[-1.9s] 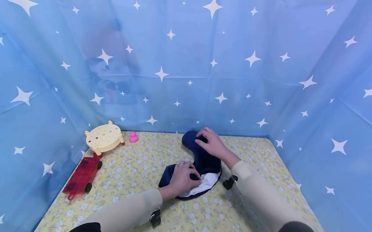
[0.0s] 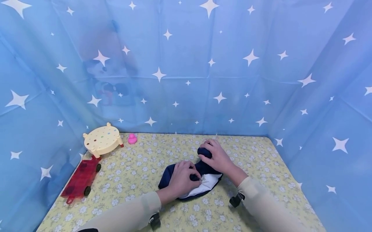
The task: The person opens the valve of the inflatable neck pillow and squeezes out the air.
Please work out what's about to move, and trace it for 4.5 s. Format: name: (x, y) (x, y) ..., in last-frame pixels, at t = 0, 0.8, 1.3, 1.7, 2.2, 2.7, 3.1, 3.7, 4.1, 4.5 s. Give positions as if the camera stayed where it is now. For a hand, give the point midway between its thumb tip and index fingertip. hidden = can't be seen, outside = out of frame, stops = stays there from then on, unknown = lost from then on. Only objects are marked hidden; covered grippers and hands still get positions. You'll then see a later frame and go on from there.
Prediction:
right hand: (204, 152) (209, 153) (210, 154) (209, 155) (209, 156) (209, 156) (207, 156) (204, 160) (203, 161) unknown

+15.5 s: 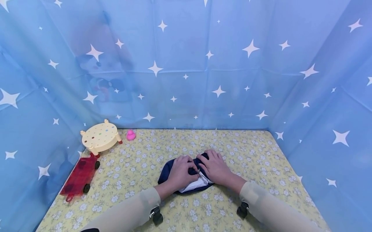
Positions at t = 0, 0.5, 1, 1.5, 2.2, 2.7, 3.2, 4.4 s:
navy blue inflatable neck pillow: (199, 169) (198, 170) (198, 170) (198, 170) (199, 170) (197, 171) (197, 172) (191, 172)
right hand: (202, 161) (202, 162) (203, 162) (203, 163) (201, 169) (201, 172) stops

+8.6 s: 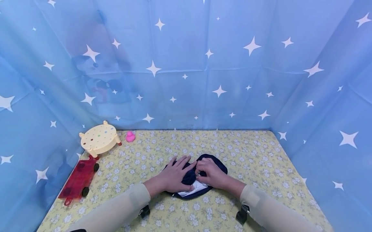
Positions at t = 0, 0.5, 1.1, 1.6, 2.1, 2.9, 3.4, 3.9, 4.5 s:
navy blue inflatable neck pillow: (191, 175) (191, 174) (194, 173) (192, 169) (191, 163) (193, 163) (192, 165) (190, 172) (186, 174)
right hand: (200, 178) (200, 176) (211, 167) (225, 153) (235, 148) (229, 148) (230, 144) (229, 184) (219, 164)

